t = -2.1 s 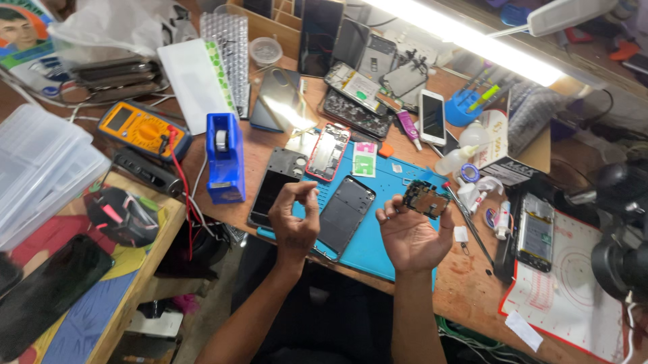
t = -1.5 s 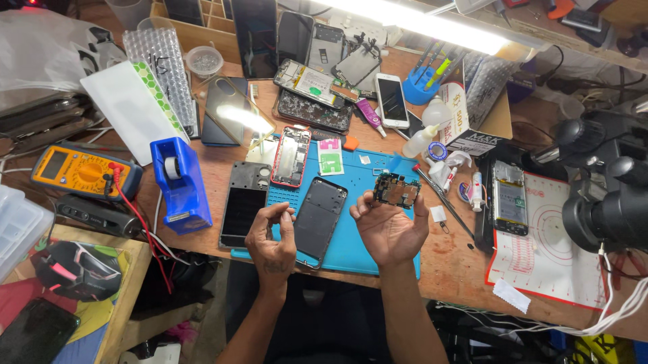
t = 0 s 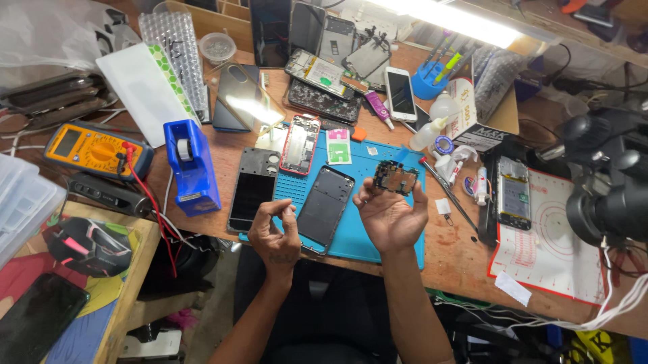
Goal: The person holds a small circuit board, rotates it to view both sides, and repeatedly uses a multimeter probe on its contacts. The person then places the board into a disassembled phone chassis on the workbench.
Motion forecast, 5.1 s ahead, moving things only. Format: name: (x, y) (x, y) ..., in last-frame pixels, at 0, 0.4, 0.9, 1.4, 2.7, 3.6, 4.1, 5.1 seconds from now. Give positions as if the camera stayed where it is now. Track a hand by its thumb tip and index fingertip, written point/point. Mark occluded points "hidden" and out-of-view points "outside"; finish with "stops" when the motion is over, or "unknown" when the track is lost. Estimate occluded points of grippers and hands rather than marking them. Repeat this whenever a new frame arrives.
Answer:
small circuit board with copper shield: (395, 179) (388, 184) (394, 211) (386, 210) (381, 211) stops
left hand: (287, 208)/(288, 201) (319, 210)/(320, 201) (380, 216)/(377, 208) (376, 212)/(374, 206) (377, 217)/(373, 211) stops
right hand: (424, 183)/(385, 173) (416, 189)/(374, 179) (418, 215)/(386, 207) (407, 217)/(384, 213) (390, 216)/(382, 208) (505, 207)/(544, 196) (499, 203)/(540, 197) (497, 224)/(505, 210)

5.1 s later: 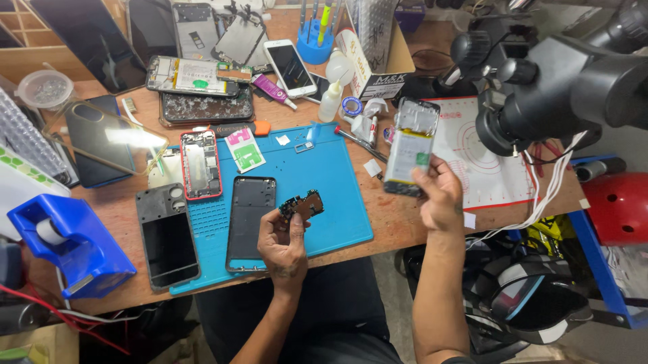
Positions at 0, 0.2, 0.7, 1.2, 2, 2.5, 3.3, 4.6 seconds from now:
small circuit board with copper shield: (302, 207) (296, 206) (326, 222) (327, 218) (324, 218) (335, 211) (368, 191) (369, 188)
open phone chassis with white battery: (411, 148) (360, 173) (316, 206) stops
left hand: (298, 215)/(294, 211) (294, 214)/(289, 210) (318, 227)/(318, 220) (320, 221)/(321, 219) (318, 221)/(318, 217) (317, 224)/(317, 218) stops
right hand: (418, 171)/(422, 154) (370, 197)/(370, 176) (344, 220)/(343, 196) (333, 232)/(331, 206) (344, 213)/(344, 206) (355, 203)/(353, 194) (385, 188)/(381, 179) (386, 185)/(382, 175)

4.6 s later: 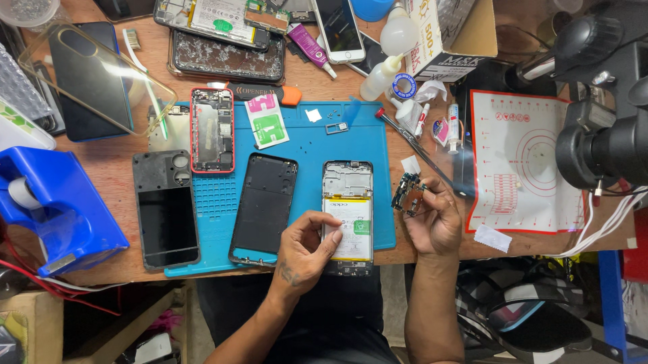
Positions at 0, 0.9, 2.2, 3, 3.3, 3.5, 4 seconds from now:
small circuit board with copper shield: (408, 194) (404, 193) (395, 191) (392, 206) (398, 187) (400, 183) (397, 177)
open phone chassis with white battery: (347, 216) (342, 216) (341, 220) (342, 223) (344, 225) (344, 225) (347, 231)
left hand: (341, 234)/(340, 223) (322, 225)/(316, 189) (325, 228)/(317, 190) (325, 231)/(319, 193) (325, 230)/(321, 195) (324, 232)/(322, 196) (331, 234)/(325, 199)
right hand: (429, 194)/(427, 182) (427, 194)/(425, 183) (418, 195)/(419, 185) (413, 206)/(414, 195) (419, 195)/(423, 184) (422, 193)/(425, 183) (421, 186)/(427, 175)

